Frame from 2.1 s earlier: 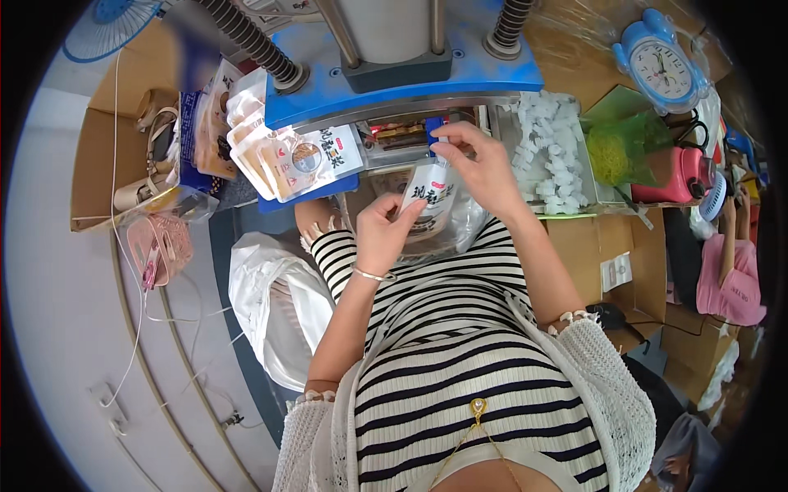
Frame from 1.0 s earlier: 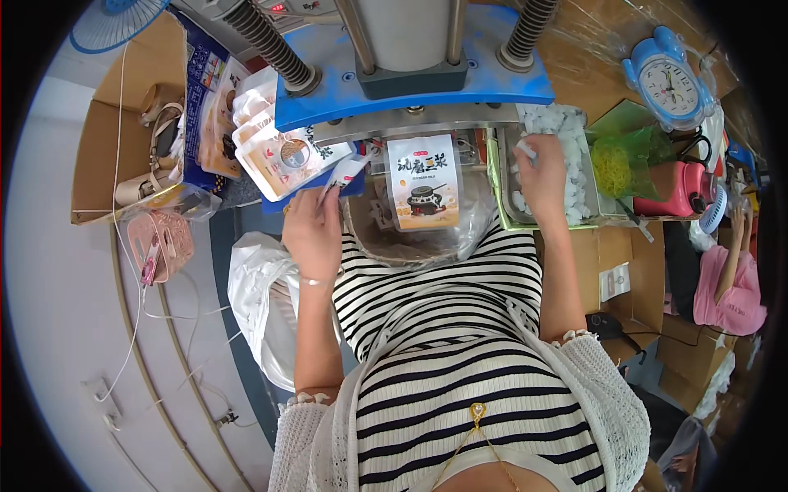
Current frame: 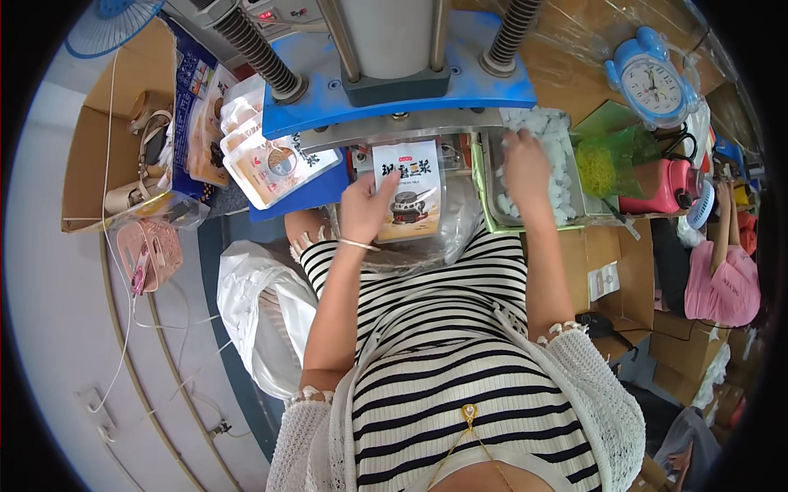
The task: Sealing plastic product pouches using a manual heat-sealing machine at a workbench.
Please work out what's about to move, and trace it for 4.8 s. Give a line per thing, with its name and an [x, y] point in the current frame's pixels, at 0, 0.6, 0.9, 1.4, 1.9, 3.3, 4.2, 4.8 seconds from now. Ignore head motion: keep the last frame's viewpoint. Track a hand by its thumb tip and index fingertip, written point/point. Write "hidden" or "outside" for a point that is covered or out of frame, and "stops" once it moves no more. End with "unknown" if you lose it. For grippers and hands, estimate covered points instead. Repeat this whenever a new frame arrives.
printed white pouch: [287, 165] [328, 178] [413, 210] [408, 189] [398, 188] hidden hidden hidden
printed white pouch: hidden [296, 169] [296, 169] [296, 169] [327, 171] [421, 219] [403, 183] [403, 183]
printed white pouch: hidden hidden hidden hidden hidden [285, 167] [296, 177] [412, 209]
white plastic spout: hidden [493, 156] [444, 153] [402, 138] hidden hidden hidden hidden
white plastic spout: hidden hidden hidden hidden hidden hidden [495, 153] [435, 162]
left hand: [395, 177]/[385, 182] [329, 202]/[320, 194] [406, 213]/[401, 215] [394, 177]/[394, 183] [358, 197]/[332, 174] [412, 210]/[409, 214] [352, 191]/[333, 180] [405, 212]/[398, 214]
right hand: [509, 146]/[509, 138] [495, 153]/[493, 141] [450, 157]/[444, 140] [479, 153]/[481, 138] [493, 167]/[495, 156] [433, 165]/[425, 151] [495, 156]/[497, 145] [446, 161]/[441, 142]

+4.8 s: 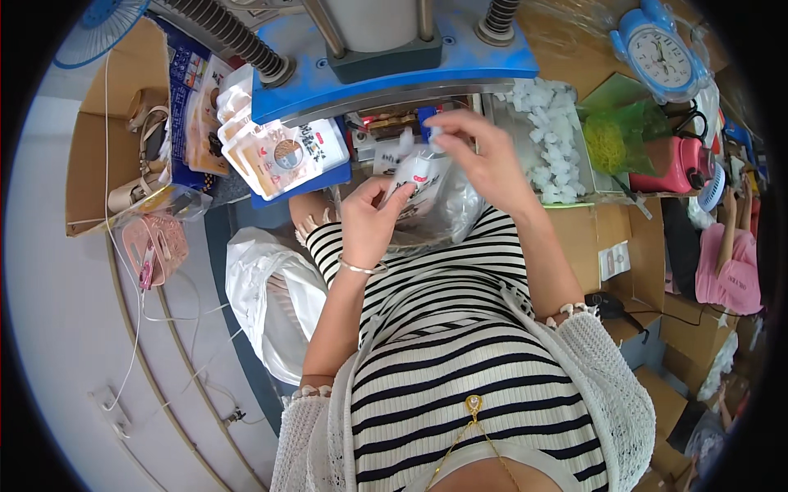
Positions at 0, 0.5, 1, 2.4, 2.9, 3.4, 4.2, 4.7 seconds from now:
printed white pouch: [415, 187] [411, 169] [409, 168] hidden hidden hidden hidden hidden
printed white pouch: [295, 155] [295, 155] [324, 178] [410, 171] hidden hidden hidden hidden
printed white pouch: hidden hidden hidden [324, 176] [421, 204] [407, 171] hidden hidden
printed white pouch: hidden hidden hidden [294, 156] [294, 156] [298, 156] [387, 189] [426, 209]
white plastic spout: [436, 138] [402, 116] hidden hidden hidden hidden hidden hidden
white plastic spout: hidden hidden hidden [497, 132] [426, 141] hidden hidden hidden
left hand: [408, 191]/[401, 193] [396, 149]/[400, 159] [343, 179]/[330, 170] [333, 190]/[323, 184] [417, 185]/[415, 190] [340, 157]/[304, 141] [379, 196]/[372, 193] [417, 191]/[420, 195]
right hand: [447, 137]/[442, 117] [505, 142]/[504, 124] [507, 131]/[511, 118] [505, 125]/[500, 120] [433, 145]/[426, 137] [502, 136]/[501, 126] [443, 155]/[441, 150] [435, 151]/[436, 141]

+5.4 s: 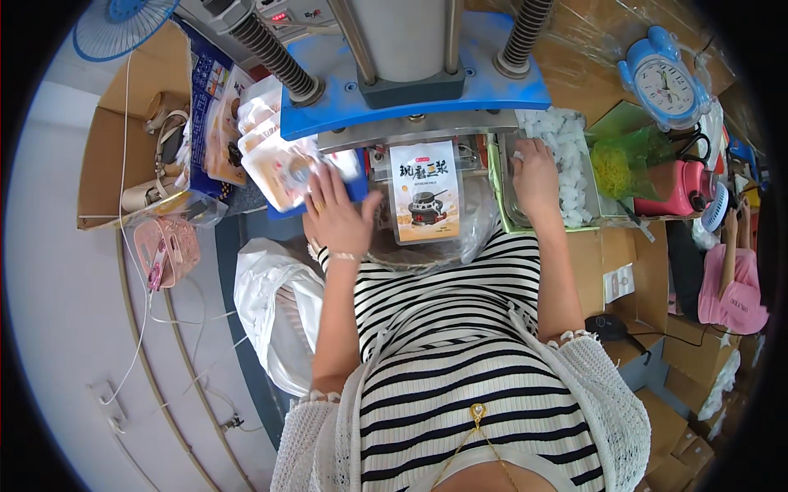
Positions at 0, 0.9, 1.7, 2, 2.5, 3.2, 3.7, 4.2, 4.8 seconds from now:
printed white pouch: [308, 172] [439, 224] [424, 191] [424, 191] hidden hidden hidden hidden hidden
printed white pouch: hidden [323, 175] [337, 209] [427, 210] [424, 189] [406, 190] hidden hidden hidden
printed white pouch: hidden hidden [303, 166] [303, 166] [303, 166] [339, 187] [336, 200] [443, 221] [426, 192]
white plastic spout: hidden hidden [521, 148] [448, 180] [418, 139] hidden hidden hidden hidden
white plastic spout: hidden hidden hidden hidden hidden hidden [516, 147] [448, 171] hidden
left hand: [369, 186]/[341, 172] [432, 205]/[431, 210] [353, 205]/[342, 198] [414, 222]/[408, 218] [417, 176]/[417, 178] [351, 209]/[350, 188] [336, 197]/[337, 189] [436, 208]/[436, 209] [365, 185]/[347, 180]
right hand: [518, 158]/[520, 148] [445, 172]/[440, 165] [518, 154]/[519, 145] [456, 172]/[453, 166] [506, 160]/[508, 148] [514, 171]/[515, 154] [512, 154]/[514, 142] [451, 169]/[445, 155] [511, 163]/[513, 153]

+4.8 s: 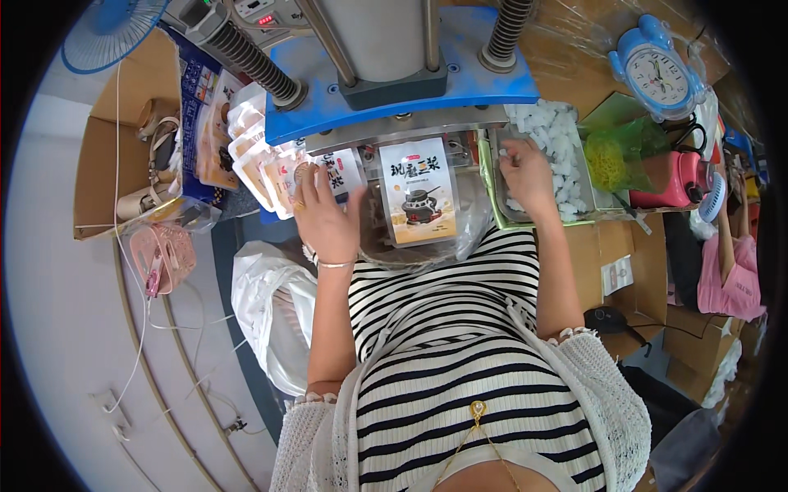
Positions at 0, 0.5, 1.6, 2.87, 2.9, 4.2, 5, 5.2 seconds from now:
printed white pouch: [318, 180] [401, 223] [431, 217] hidden hidden hidden hidden hidden
printed white pouch: hidden [330, 201] [346, 227] [346, 224] [349, 223] [337, 237] [340, 229] [373, 226]
white plastic spout: hidden hidden hidden [453, 259] [457, 266] hidden [522, 254] [499, 271]
left hand: [356, 185]/[337, 181] [399, 217]/[392, 214] [423, 198]/[424, 205] [391, 233]/[380, 224] [381, 234]/[366, 223] [329, 260]/[329, 248] [337, 245]/[329, 241] [376, 251]/[369, 259]
right hand: [503, 159]/[505, 148] [455, 154]/[447, 137] [452, 171]/[453, 155] [458, 251]/[451, 248] [459, 259]/[453, 257] [631, 139]/[631, 142] [523, 246]/[517, 240] [499, 261]/[492, 257]

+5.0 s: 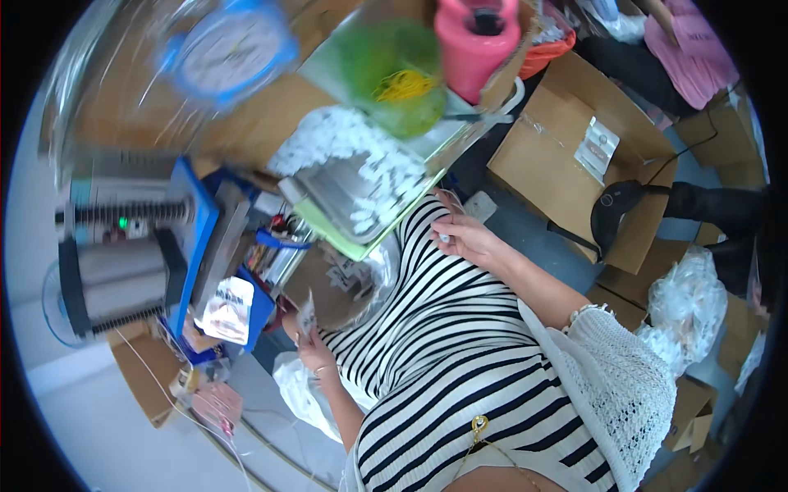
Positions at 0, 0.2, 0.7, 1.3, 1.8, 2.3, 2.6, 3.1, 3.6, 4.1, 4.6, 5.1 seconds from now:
printed white pouch: [307, 317] [314, 306] [314, 321] [325, 300] [333, 299] [296, 272] [297, 270] [297, 270] hidden hidden hidden hidden
printed white pouch: hidden hidden hidden hidden hidden hidden hidden hidden [216, 364] [228, 313] [259, 310] [231, 330]
white plastic spout: [445, 236] [420, 275] [338, 283] [289, 281] [299, 273] [267, 239] hidden hidden hidden hidden hidden hidden
white plastic spout: hidden hidden hidden hidden hidden hidden hidden hidden hidden hidden [305, 231] [280, 264]
left hand: [313, 330]/[308, 330] [330, 321]/[335, 328] [319, 316]/[325, 309] [326, 292]/[330, 288] [329, 290]/[334, 287] [283, 258]/[290, 253] [282, 294]/[274, 290] [202, 346]/[199, 340] [232, 387]/[218, 383] [275, 297]/[249, 293] [268, 313]/[259, 310] [256, 328]/[243, 322]
right hand: [437, 230]/[431, 228] [413, 267]/[405, 267] [329, 275]/[324, 277] [286, 281]/[280, 282] [295, 273]/[288, 270] [313, 214]/[310, 206] [346, 198]/[339, 191] [345, 197]/[339, 188] [345, 203]/[339, 194] [353, 188]/[345, 179] [299, 222]/[294, 215] [279, 266]/[272, 255]

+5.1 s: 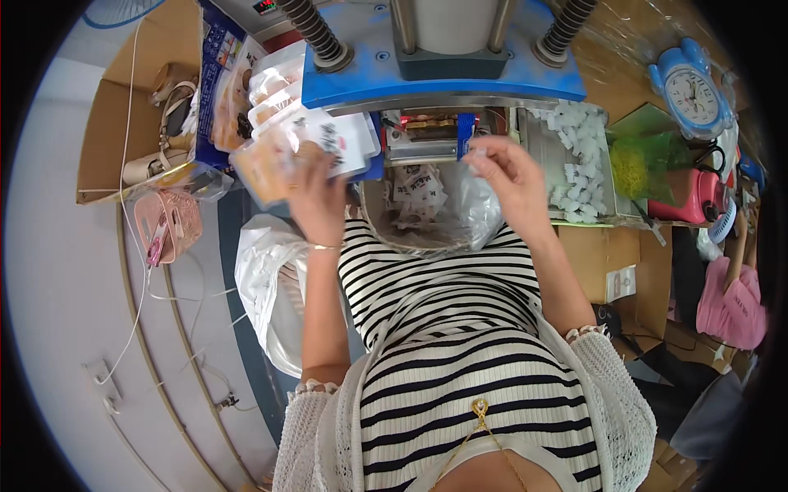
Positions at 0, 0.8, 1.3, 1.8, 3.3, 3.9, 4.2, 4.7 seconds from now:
printed white pouch: [299, 157] [418, 190] [449, 204] [443, 175] hidden hidden hidden hidden
printed white pouch: hidden hidden [299, 150] [299, 150] [448, 201] [442, 169] [442, 169] hidden
printed white pouch: hidden hidden hidden hidden [327, 144] [336, 154] [339, 154] [454, 204]
white plastic spout: [474, 160] [492, 137] [459, 144] hidden hidden hidden hidden hidden
white plastic spout: hidden hidden hidden hidden hidden hidden [532, 143] [467, 148]
left hand: [334, 180]/[331, 163] [420, 202]/[407, 204] [446, 185]/[447, 189] [396, 152]/[374, 146] [448, 180]/[447, 184] [382, 171]/[366, 155] [357, 178]/[345, 174] [450, 195]/[445, 198]
right hand: [476, 161]/[472, 145] [491, 150]/[486, 132] [481, 152]/[479, 137] [553, 151]/[547, 134] [481, 156]/[481, 141] [539, 138]/[534, 126] [534, 146]/[529, 137] [472, 152]/[460, 134]

